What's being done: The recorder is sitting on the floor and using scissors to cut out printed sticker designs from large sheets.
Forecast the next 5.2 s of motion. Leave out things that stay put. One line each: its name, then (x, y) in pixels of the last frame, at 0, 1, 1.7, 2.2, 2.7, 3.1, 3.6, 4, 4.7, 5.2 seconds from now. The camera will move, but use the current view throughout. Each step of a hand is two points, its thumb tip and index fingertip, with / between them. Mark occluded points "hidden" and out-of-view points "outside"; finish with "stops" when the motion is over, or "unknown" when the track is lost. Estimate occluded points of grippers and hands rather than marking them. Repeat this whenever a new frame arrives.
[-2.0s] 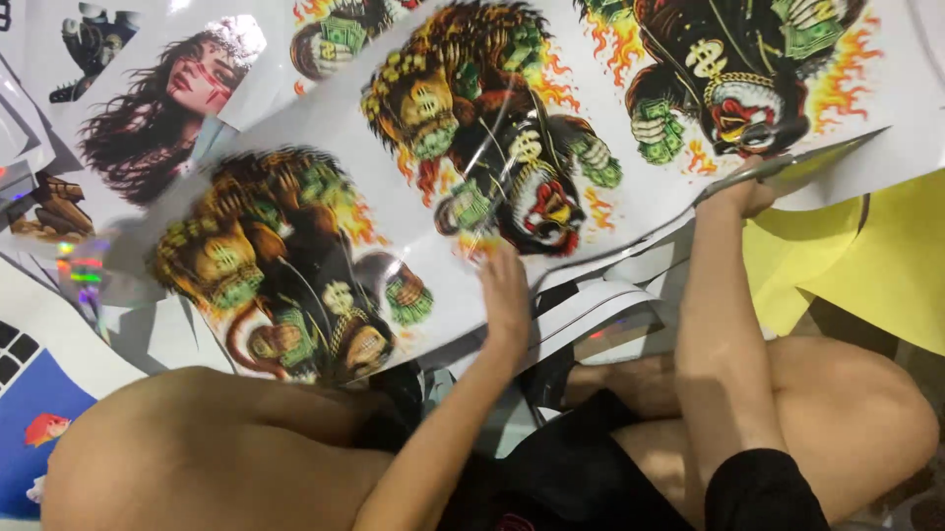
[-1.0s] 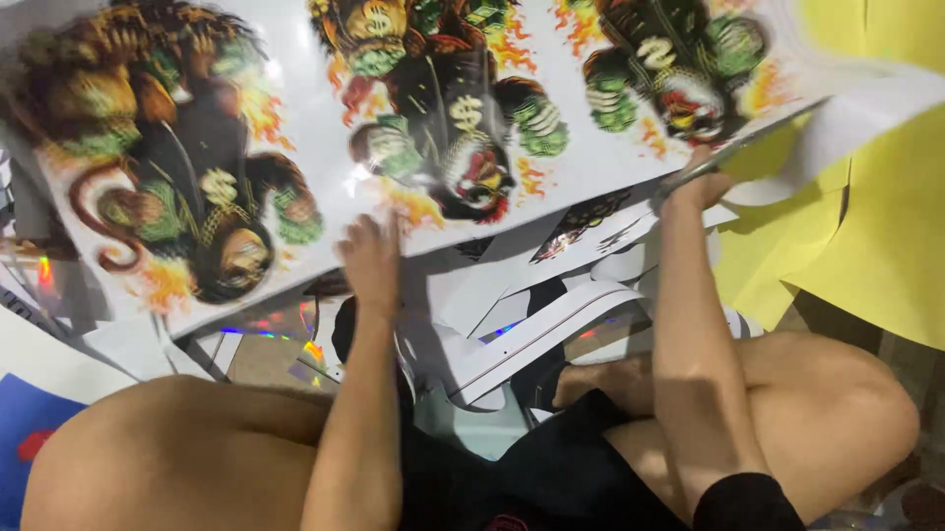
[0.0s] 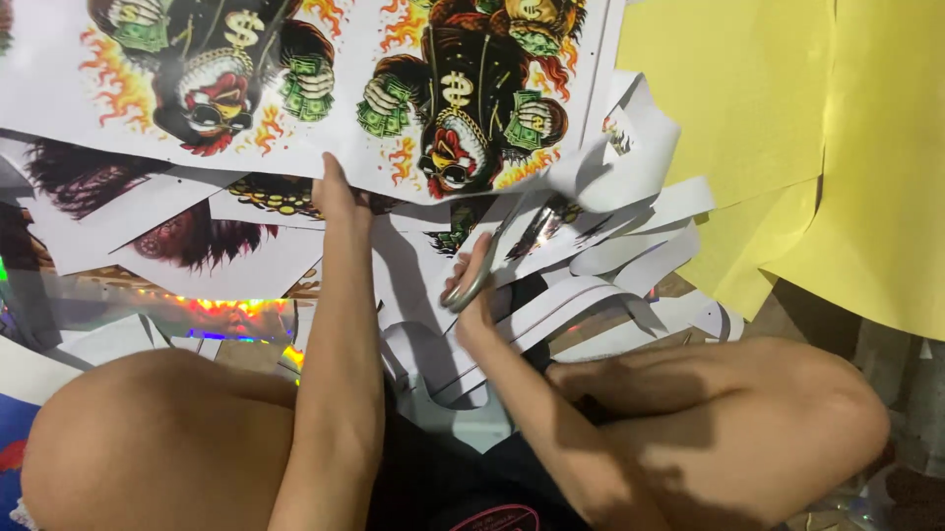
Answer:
large grey scissors: (490, 263) (493, 286) (501, 259) (521, 241) (525, 218) (527, 212) (541, 202) (541, 194) (551, 182) (560, 175)
glossy sticker sheet with monkey print: (266, 81) (277, 88) (275, 92) (262, 88) (247, 82) (240, 83) (252, 88) (249, 88) (260, 98) (259, 102)
left hand: (335, 153)/(337, 147) (463, 191)/(466, 194) (474, 190)/(473, 201) (457, 176)/(461, 191) (438, 179)/(448, 185) (480, 184)/(481, 196) (488, 197)/(489, 205) (477, 208)/(478, 215) (475, 234)/(474, 240) (475, 251)/(466, 268)
right hand: (488, 236)/(462, 259) (492, 269)/(461, 295) (507, 233)/(480, 262) (520, 211)/(502, 246) (521, 196)/(510, 234) (523, 190)/(507, 228) (539, 175)/(522, 211) (540, 170)/(522, 209) (548, 161)/(520, 196) (553, 155)/(524, 157)

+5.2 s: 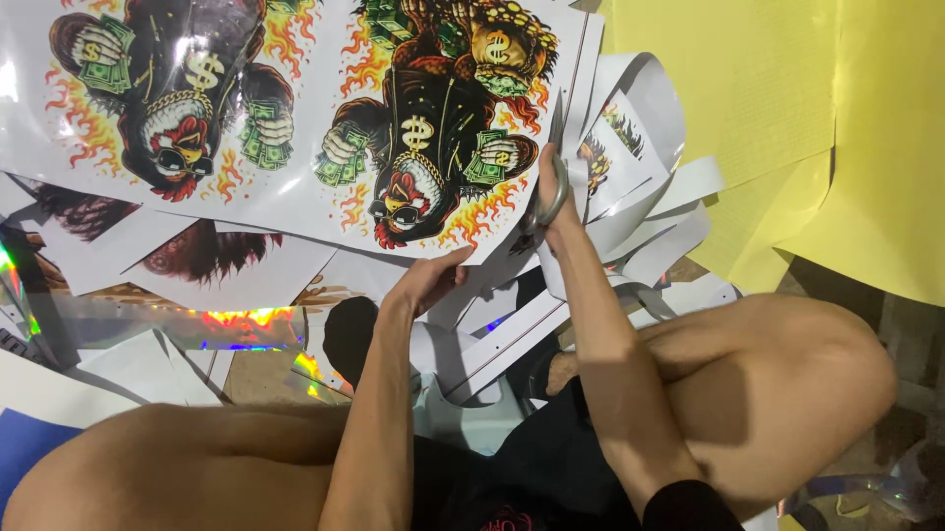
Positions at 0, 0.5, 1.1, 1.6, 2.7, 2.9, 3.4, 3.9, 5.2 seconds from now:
large grey scissors: (557, 162) (558, 155) (582, 123) (592, 111) (591, 167) (676, 134) (553, 188) (516, 262) (483, 228)
glossy sticker sheet with monkey print: (236, 106) (226, 115) (237, 126) (232, 129) (247, 113) (286, 115) (330, 105) (324, 105) (332, 112)
left hand: (472, 247)/(463, 265) (457, 274)/(449, 291) (451, 300)/(447, 311) (449, 308)/(438, 322) (435, 236)/(441, 239) (376, 208)/(385, 207) (446, 184)/(449, 192) (446, 178)/(442, 185) (456, 195)/(462, 208)
right hand: (548, 142)/(519, 145) (550, 131)/(523, 138) (584, 98)/(539, 113) (588, 88)/(576, 135) (565, 179)/(571, 181) (627, 160)/(635, 161) (593, 167)/(536, 212) (517, 250)/(509, 291) (483, 211)/(469, 258)

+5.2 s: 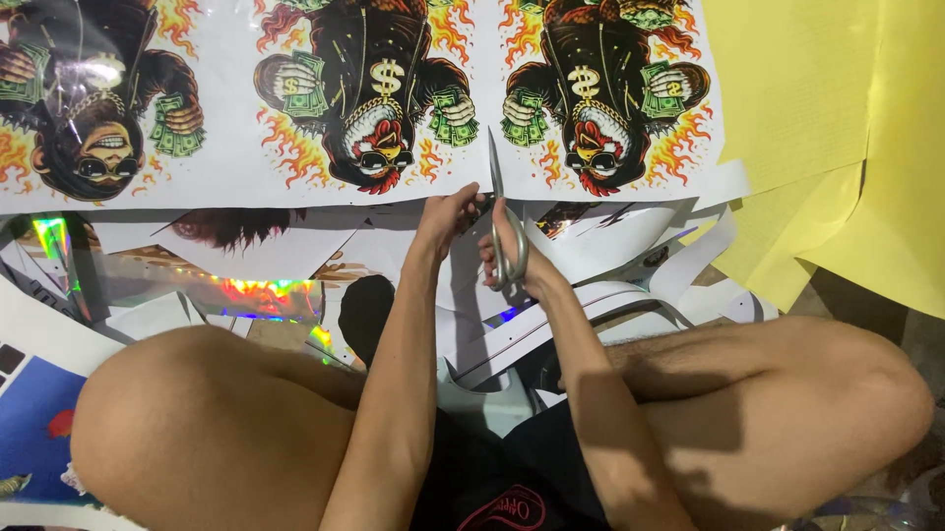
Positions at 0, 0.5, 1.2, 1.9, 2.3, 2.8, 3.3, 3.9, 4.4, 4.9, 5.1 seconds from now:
large grey scissors: (501, 218) (502, 216) (503, 209) (514, 184) (514, 187) (514, 178) (513, 178) (516, 181) (524, 152) (531, 134) (526, 132)
glossy sticker sheet with monkey print: (362, 96) (367, 103) (372, 114) (380, 123) (385, 127) (386, 120) (384, 123) (385, 143) (383, 156) (374, 163) (375, 165)
left hand: (475, 186)/(479, 200) (474, 198)/(478, 210) (472, 206)/(473, 208) (480, 227)/(478, 233) (511, 261)/(513, 267) (501, 218)/(490, 165) (484, 205)/(477, 183) (488, 216)/(488, 217) (491, 238)/(484, 236) (486, 266)/(483, 256) (488, 273)/(482, 262)
right hand: (503, 201)/(484, 248) (496, 200)/(485, 242) (501, 191)/(481, 236) (512, 168)/(480, 188) (507, 170)/(494, 186) (517, 164)/(500, 190) (514, 167)/(505, 208) (510, 168)/(491, 188) (518, 146)/(499, 169) (522, 123)/(504, 158) (519, 124)/(510, 165)

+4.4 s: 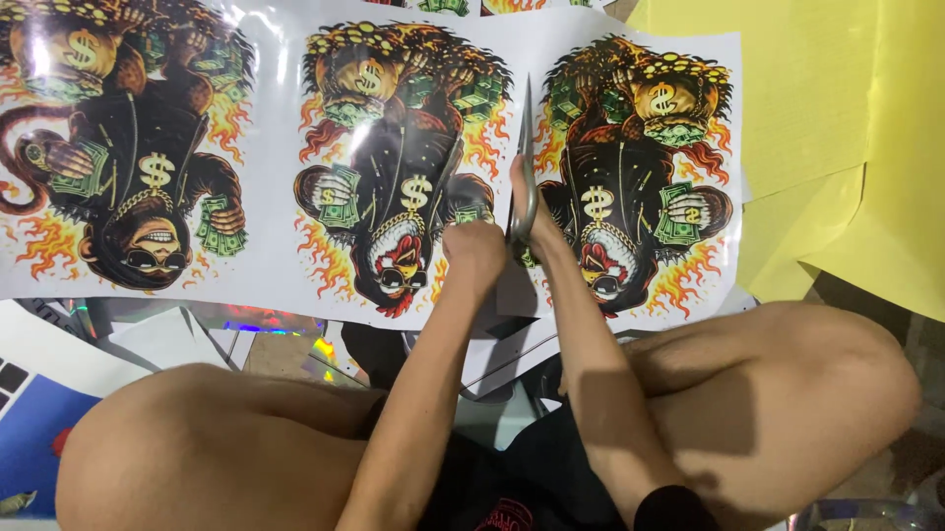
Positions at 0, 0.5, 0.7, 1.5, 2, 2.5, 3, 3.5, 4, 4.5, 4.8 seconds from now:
large grey scissors: (526, 162) (532, 145) (528, 143) (533, 123) (547, 123) (744, 83) (561, 197) (529, 259) (535, 264) (504, 261) (507, 259)
glossy sticker sheet with monkey print: (384, 170) (375, 177) (376, 179) (266, 165) (290, 143) (413, 129) (417, 116) (407, 120) (417, 121) (410, 123) (410, 125)
left hand: (494, 250)/(487, 248) (490, 278)/(486, 267) (492, 285)/(486, 274) (496, 264)/(487, 251) (525, 281)/(495, 200) (448, 243)/(438, 208) (458, 199)/(454, 196) (445, 209)/(447, 207) (442, 213)/(440, 211) (446, 216)/(441, 199) (447, 216)/(443, 204)
right hand: (519, 157)/(501, 180) (523, 135)/(505, 170) (520, 135)/(512, 176) (518, 123)/(524, 168) (524, 157)/(532, 168) (703, 71)/(693, 105) (602, 180)/(561, 224) (526, 253)/(538, 297) (534, 256)/(544, 304) (496, 240)/(509, 297) (494, 240)/(510, 293)

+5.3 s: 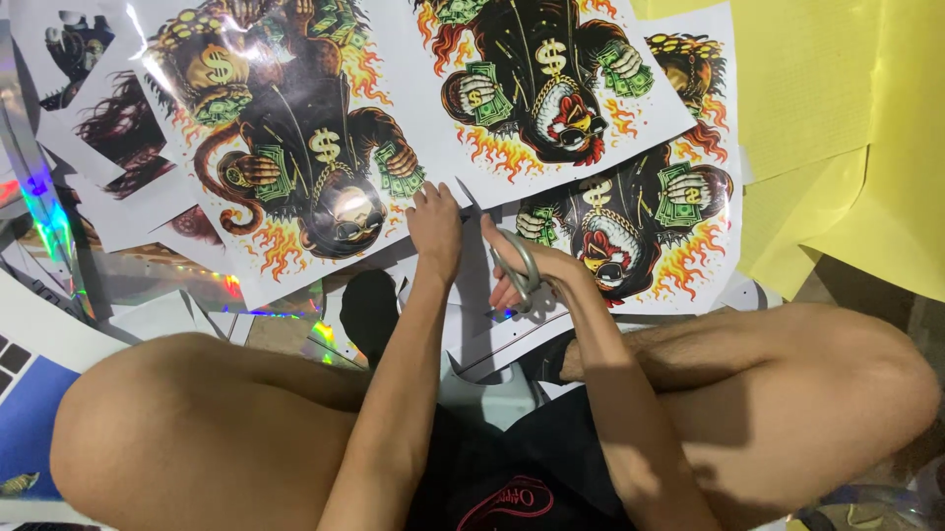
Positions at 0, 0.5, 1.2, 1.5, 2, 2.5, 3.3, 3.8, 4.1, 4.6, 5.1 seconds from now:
large grey scissors: (502, 245) (496, 234) (478, 206) (469, 204) (468, 196) (468, 196) (469, 203) (467, 206) (472, 195) (483, 180) (493, 154)
glossy sticker sheet with monkey print: (406, 115) (414, 122) (416, 132) (411, 132) (424, 146) (433, 154) (411, 161) (420, 169) (442, 172) (463, 174) (488, 177)
left hand: (444, 207)/(437, 186) (460, 216)/(447, 193) (458, 212)/(457, 214) (452, 215)/(448, 217) (472, 241)/(466, 236) (473, 270)/(470, 260) (469, 206)/(427, 166) (454, 215)/(426, 187) (464, 213)/(453, 201) (476, 231)/(471, 213) (475, 248)/(483, 231)
right hand: (487, 218)/(493, 257) (481, 208)/(493, 254) (464, 191)/(465, 228) (457, 190)/(474, 231) (454, 191)/(466, 216) (455, 191)/(468, 216) (465, 201)/(499, 233) (457, 199)/(470, 239) (462, 192)/(457, 196) (474, 171)/(468, 191) (489, 147)/(488, 168)

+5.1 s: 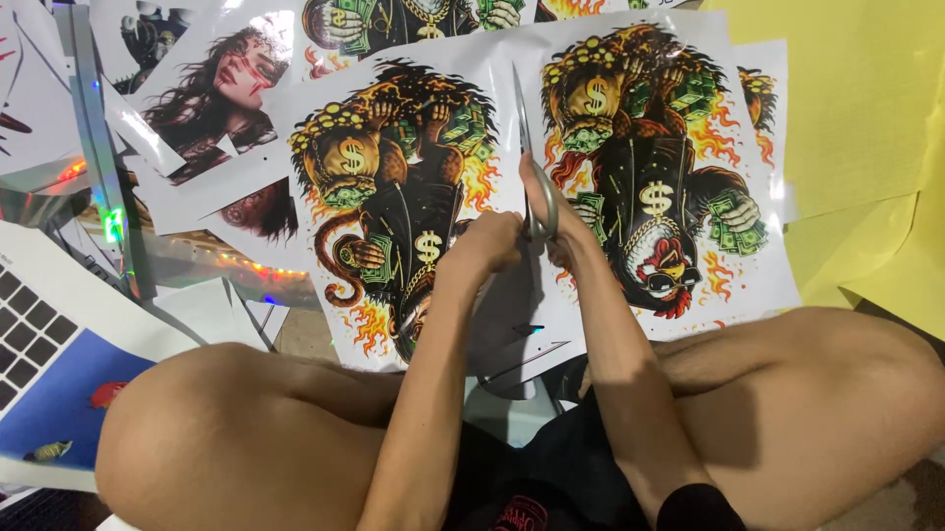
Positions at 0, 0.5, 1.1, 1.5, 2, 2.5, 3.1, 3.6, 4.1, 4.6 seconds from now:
large grey scissors: (532, 162) (553, 149) (558, 146) (584, 133) (633, 109) (792, 88) (543, 96) (576, 115) (608, 110) (697, 88)
glossy sticker sheet with monkey print: (524, 184) (435, 205) (440, 216) (412, 158) (512, 152) (624, 149) (627, 164) (631, 148) (619, 133) (503, 91)
rooster print with clipped corner: (760, 133) (760, 133) (760, 133) (760, 133) (760, 133) (760, 133) (760, 133) (760, 133) (758, 125) (525, 132)
rooster sticker print: hidden (671, 200) (671, 200) (671, 200) (671, 200) (671, 200) (671, 200) (671, 200) (636, 212) (524, 136)
left hand: (505, 255)/(514, 238) (515, 266)/(528, 247) (513, 268)/(541, 243) (388, 121)/(371, 68) (605, 227)/(614, 188) (501, 208)/(495, 183) (527, 317)/(515, 302) (549, 264)/(541, 254) (532, 211)/(529, 192) (397, 74)/(403, 49)
right hand: (528, 155)/(525, 175) (547, 131)/(535, 138) (547, 139)/(539, 177) (580, 124)/(556, 164) (609, 150)/(630, 138) (751, 111)/(796, 97) (558, 133)/(578, 83) (594, 156)/(611, 113) (612, 149)/(635, 114) (662, 124)/(706, 90)

